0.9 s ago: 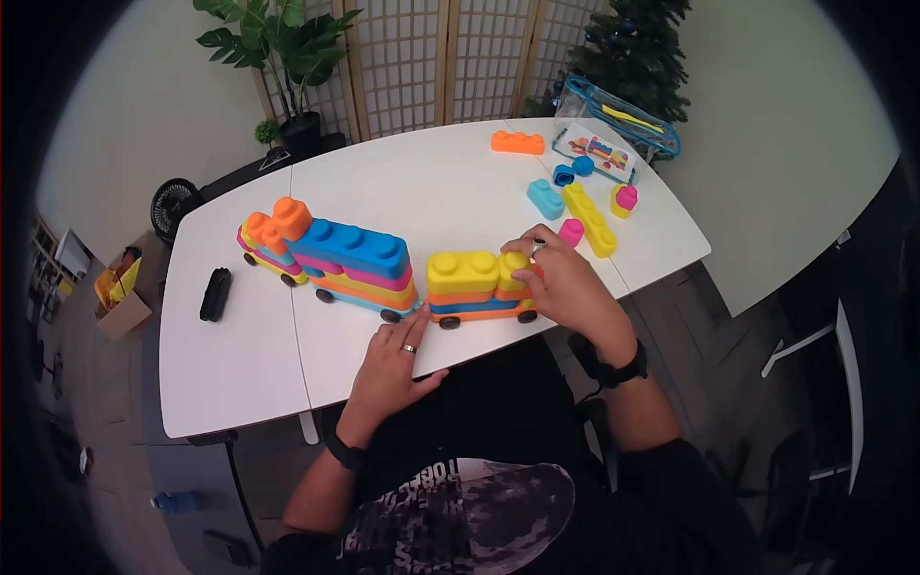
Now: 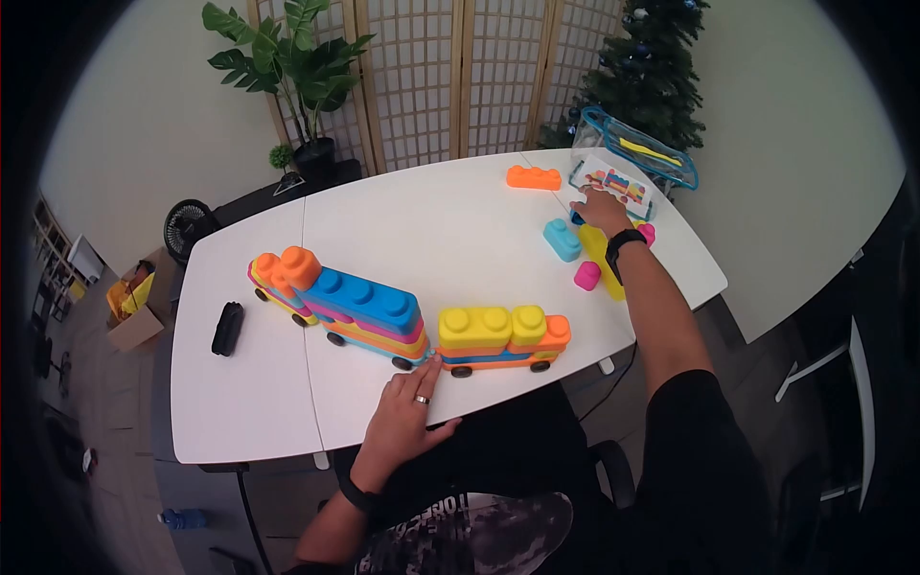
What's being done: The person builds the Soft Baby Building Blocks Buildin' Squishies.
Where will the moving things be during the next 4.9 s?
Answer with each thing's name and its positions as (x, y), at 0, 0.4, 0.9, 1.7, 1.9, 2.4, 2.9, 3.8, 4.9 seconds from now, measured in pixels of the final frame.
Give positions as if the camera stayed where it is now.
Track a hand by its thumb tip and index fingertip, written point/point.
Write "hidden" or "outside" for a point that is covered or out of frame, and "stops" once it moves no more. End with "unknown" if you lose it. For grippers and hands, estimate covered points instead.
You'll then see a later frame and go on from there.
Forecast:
small blue block: (576, 217) (568, 195) (564, 320) (560, 332) stops
long yellow block: (601, 259) (601, 259) (601, 259) (601, 259) (608, 257) (585, 246) (514, 309) (516, 317) (517, 321)
left hand: (454, 423)/(436, 358) (452, 422)/(436, 356) (455, 423)/(438, 357) (457, 424)/(437, 357) (457, 423)/(438, 357) (456, 424)/(438, 359) (457, 423)/(438, 359) (454, 424)/(437, 358) (454, 425)/(446, 374)
right hand: (572, 205)/(581, 190) (566, 207)/(572, 179) (570, 343)/(567, 307) (608, 304)/(612, 276) (617, 289)/(630, 263) (623, 291)/(626, 254) (578, 326)/(563, 297) (494, 336)/(468, 288) (486, 340)/(467, 289)

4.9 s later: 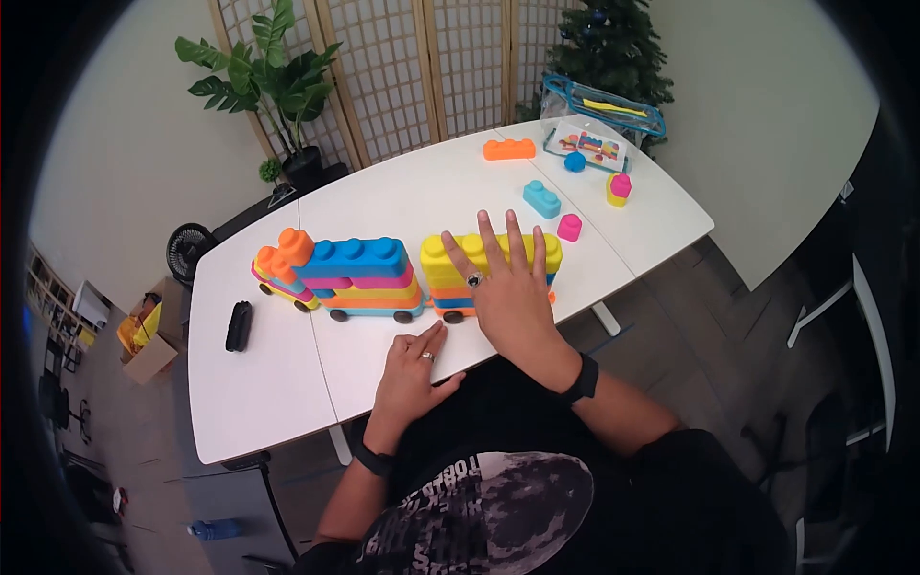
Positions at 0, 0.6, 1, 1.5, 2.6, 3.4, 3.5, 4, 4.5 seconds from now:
toy block train: (379, 283) (379, 283) (379, 283) (379, 283) (379, 283) (371, 285) (370, 282) (370, 272) (368, 261)
small blue block: (541, 271) (541, 271) (541, 271) (541, 271) (541, 271) (541, 276) (539, 273) (527, 267) (516, 274)
long yellow block: (492, 254) (449, 265) (449, 265) (449, 265) (449, 265) (469, 263) (467, 262) (443, 257) (430, 255)
light blue two-stud block: (540, 198) (541, 198) (500, 208) (479, 242) (491, 237) (494, 235) (492, 232) (479, 217) (467, 214)
small pink block: (569, 227) (569, 227) hidden hidden (545, 228) (547, 236) (546, 234) (531, 233) (516, 241)
left hand: (456, 378)/(442, 328) (456, 377)/(439, 327) (455, 378)/(438, 327) (457, 378)/(440, 329) (460, 377)/(444, 319) (462, 377)/(443, 324) (459, 379)/(442, 327) (433, 405)/(417, 354) (422, 420)/(406, 369)
right hand: (470, 283)/(444, 235) (532, 197)/(526, 178) (509, 219)/(465, 190) (486, 269)/(457, 223) (557, 238)/(554, 204) (528, 281)/(550, 211) (528, 277)/(551, 208) (513, 270)/(544, 206) (500, 272)/(532, 211)

